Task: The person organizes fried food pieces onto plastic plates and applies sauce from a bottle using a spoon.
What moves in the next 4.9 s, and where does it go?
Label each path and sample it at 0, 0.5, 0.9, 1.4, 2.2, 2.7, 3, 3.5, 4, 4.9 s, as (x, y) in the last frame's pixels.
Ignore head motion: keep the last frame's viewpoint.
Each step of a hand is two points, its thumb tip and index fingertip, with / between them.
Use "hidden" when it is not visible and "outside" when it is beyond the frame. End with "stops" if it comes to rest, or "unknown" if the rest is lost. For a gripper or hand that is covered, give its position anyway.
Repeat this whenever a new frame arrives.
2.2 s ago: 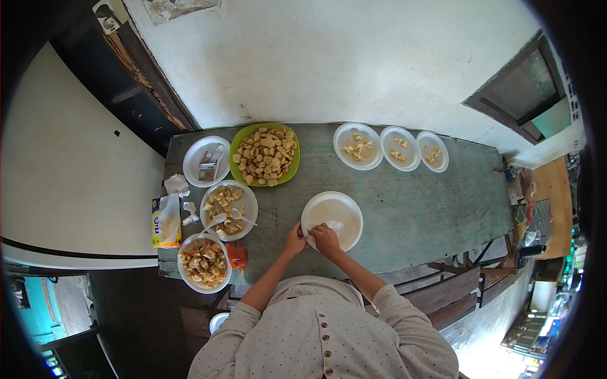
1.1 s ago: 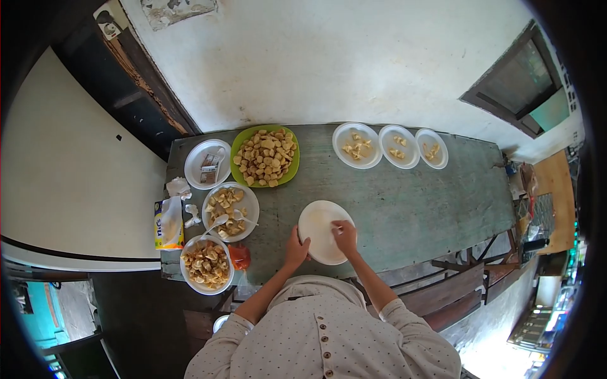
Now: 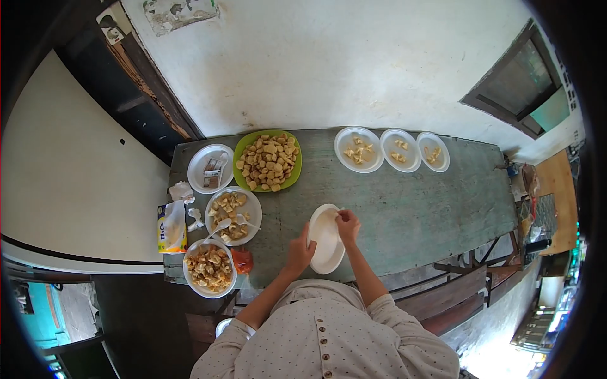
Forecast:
clean white plastic plate: (326, 239) (327, 240) (326, 242) (313, 221) (320, 214) (325, 222) (314, 214) (316, 216) (320, 214) (324, 203)
small crumpled white tissue: (340, 215) (339, 200) (309, 219) (329, 221) (313, 246) (339, 199) (329, 216) (347, 207) (311, 231) (320, 239)
left hand: (312, 241)/(307, 222) (315, 245)/(312, 224) (311, 246)/(306, 225) (297, 231)/(287, 212) (295, 223)/(288, 205) (308, 233)/(302, 212) (299, 231)/(293, 211) (285, 221)/(277, 203) (286, 222)/(277, 204) (295, 221)/(284, 201)
right hand: (339, 216)/(339, 212) (340, 208)/(339, 202) (317, 229)/(311, 223) (330, 222)/(327, 217) (311, 247)/(307, 244) (337, 196)/(335, 192) (331, 219)/(329, 217) (337, 201)/(333, 195) (316, 234)/(309, 230) (326, 245)/(319, 244)

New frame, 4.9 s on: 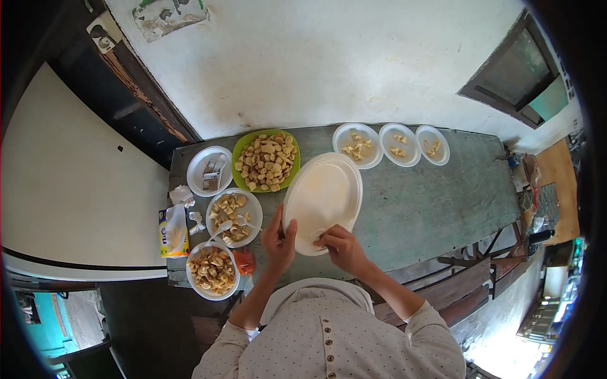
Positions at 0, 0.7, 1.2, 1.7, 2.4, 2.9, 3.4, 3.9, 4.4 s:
clean white plastic plate: (322, 203) (320, 204) (325, 206) (322, 209) (321, 206) (332, 213) (328, 220) (326, 218) (317, 217)
small crumpled white tissue: (321, 239) (323, 241) (333, 220) (325, 204) (336, 223) (311, 207) (347, 196) (341, 191) (295, 241)
left hand: (294, 222)/(282, 202) (295, 224)/(287, 205) (299, 217)/(288, 200) (293, 219)/(280, 201) (297, 218)/(284, 200) (306, 227)/(295, 206) (311, 231)/(301, 206) (306, 227)/(298, 203) (283, 217)/(277, 196)
right hand: (327, 244)/(320, 243) (323, 237)/(315, 235) (328, 215)/(324, 210) (337, 200)/(341, 183) (338, 228)/(333, 221) (313, 218)/(310, 213) (342, 192)/(342, 187) (339, 186)/(339, 184) (297, 251)/(295, 246)

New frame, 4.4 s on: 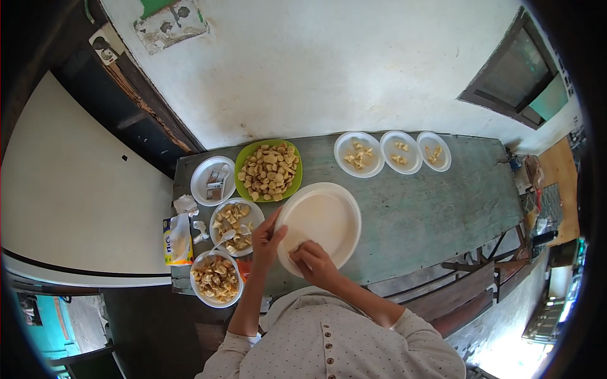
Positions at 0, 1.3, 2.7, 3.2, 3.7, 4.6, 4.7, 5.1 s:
clean white plastic plate: (318, 227) (320, 227) (316, 228) (305, 218) (305, 217) (309, 218) (311, 220) (316, 247)
small crumpled white tissue: (296, 250) (308, 256) (329, 197) (311, 257) (329, 245) (317, 259) (307, 254) hidden
left hand: (284, 228)/(279, 207) (290, 232)/(283, 211) (297, 235)/(287, 214) (289, 229)/(297, 227) (281, 234)/(286, 232) (289, 231)/(292, 230) (290, 226)/(291, 223) (309, 231)/(308, 224)
right hand: (298, 260)/(296, 256) (316, 256)/(309, 254) (332, 200)/(327, 192) (307, 255)/(304, 250) (325, 243)/(322, 242) (310, 260)/(304, 258) (309, 255)/(303, 253) (309, 258)/(308, 251)

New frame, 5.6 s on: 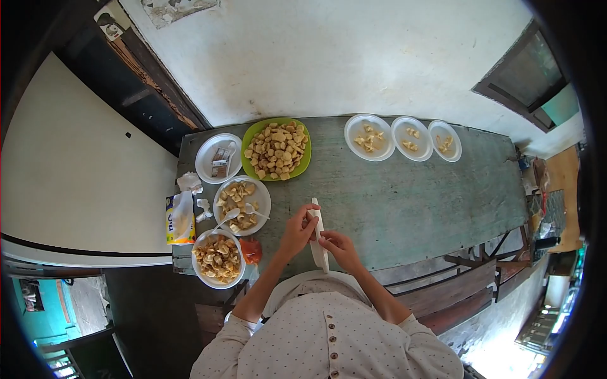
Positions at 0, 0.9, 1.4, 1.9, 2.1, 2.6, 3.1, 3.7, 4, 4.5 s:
clean white plastic plate: (320, 236) (321, 239) (321, 239) (322, 241) (324, 240) (342, 205) (376, 204) (393, 211) (405, 216) (429, 225)
stained white plastic plate: (317, 238) (317, 241) (316, 242) (316, 245) (317, 245) (298, 219) (310, 199) (302, 203) (293, 180) (336, 180)
left hand: (317, 218)/(318, 209) (321, 223)/(322, 213) (321, 224)/(323, 214) (324, 227)/(320, 212) (322, 227)/(320, 213) (280, 213)/(276, 206) (288, 210)/(283, 205) (276, 210)/(270, 199) (263, 202)/(255, 189) (304, 196)/(298, 183)
right hand: (322, 241)/(319, 235) (328, 241)/(323, 240) (329, 241)/(324, 240) (332, 239)/(328, 235) (333, 237)/(329, 234) (376, 204)/(373, 201) (413, 205)/(405, 200) (432, 216)/(423, 212) (443, 223)/(435, 218) (460, 233)/(454, 229)

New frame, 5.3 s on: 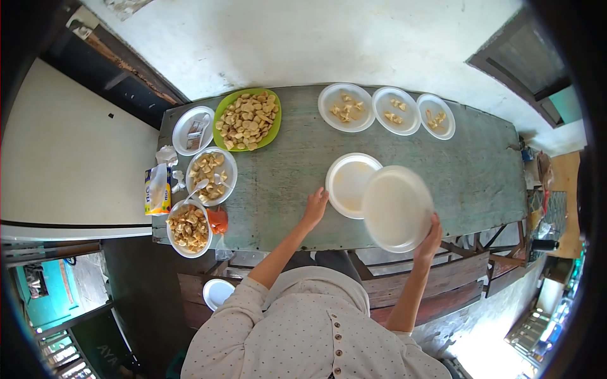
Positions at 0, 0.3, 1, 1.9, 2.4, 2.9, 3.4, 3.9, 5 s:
clean white plastic plate: (397, 208) (309, 227) (222, 228) (217, 254) (159, 253) (146, 260) (150, 247) (200, 258) (216, 271)
large crumpled white tissue: (167, 155) (167, 155) (167, 155) (167, 155) (167, 155) (166, 159) (239, 142) (299, 170) (296, 175)
left hand: (326, 192)/(322, 188) (264, 205)/(281, 205) (192, 250)/(197, 243) (202, 288)/(204, 280) (153, 287)/(155, 280) (143, 289)/(145, 284) (141, 281)/(145, 274) (186, 296)/(187, 288) (203, 309)/(204, 300)
right hand: (438, 216)/(429, 210) (354, 215)/(340, 212) (298, 162)/(295, 159) (296, 163)/(292, 161) (187, 152)/(181, 150) (165, 156)/(161, 153) (243, 131)/(234, 122) (298, 164)/(295, 162) (297, 179)/(288, 171)

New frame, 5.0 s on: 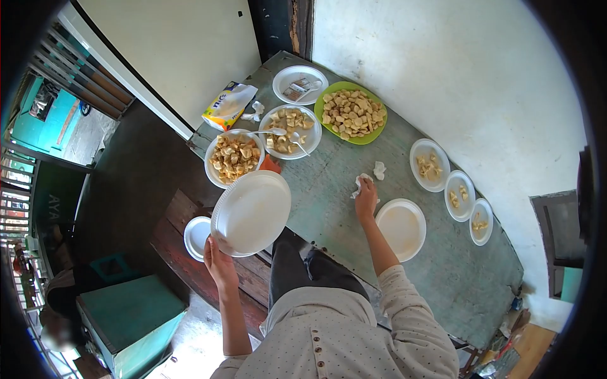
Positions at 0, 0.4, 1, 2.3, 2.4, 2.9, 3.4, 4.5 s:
clean white plastic plate: (251, 213) (261, 215) (255, 222) (208, 232) (208, 233) (209, 225) (220, 212) (240, 215)
large crumpled white tissue: (362, 186) (348, 192) (324, 222) (333, 227) (348, 222) (321, 185) (284, 215) (339, 233)
left hand: (209, 241)/(216, 232) (217, 238)/(225, 232) (213, 247)/(221, 238) (178, 262)/(184, 254) (178, 264)/(184, 255) (177, 254)/(183, 246) (185, 239)/(191, 231) (202, 239)/(207, 229)
right hand: (362, 190)/(361, 178) (348, 203)/(344, 189) (324, 234)/(317, 223) (335, 230)/(331, 223) (352, 226)/(347, 220) (325, 184)/(320, 180) (292, 217)/(285, 211) (339, 242)/(334, 234)

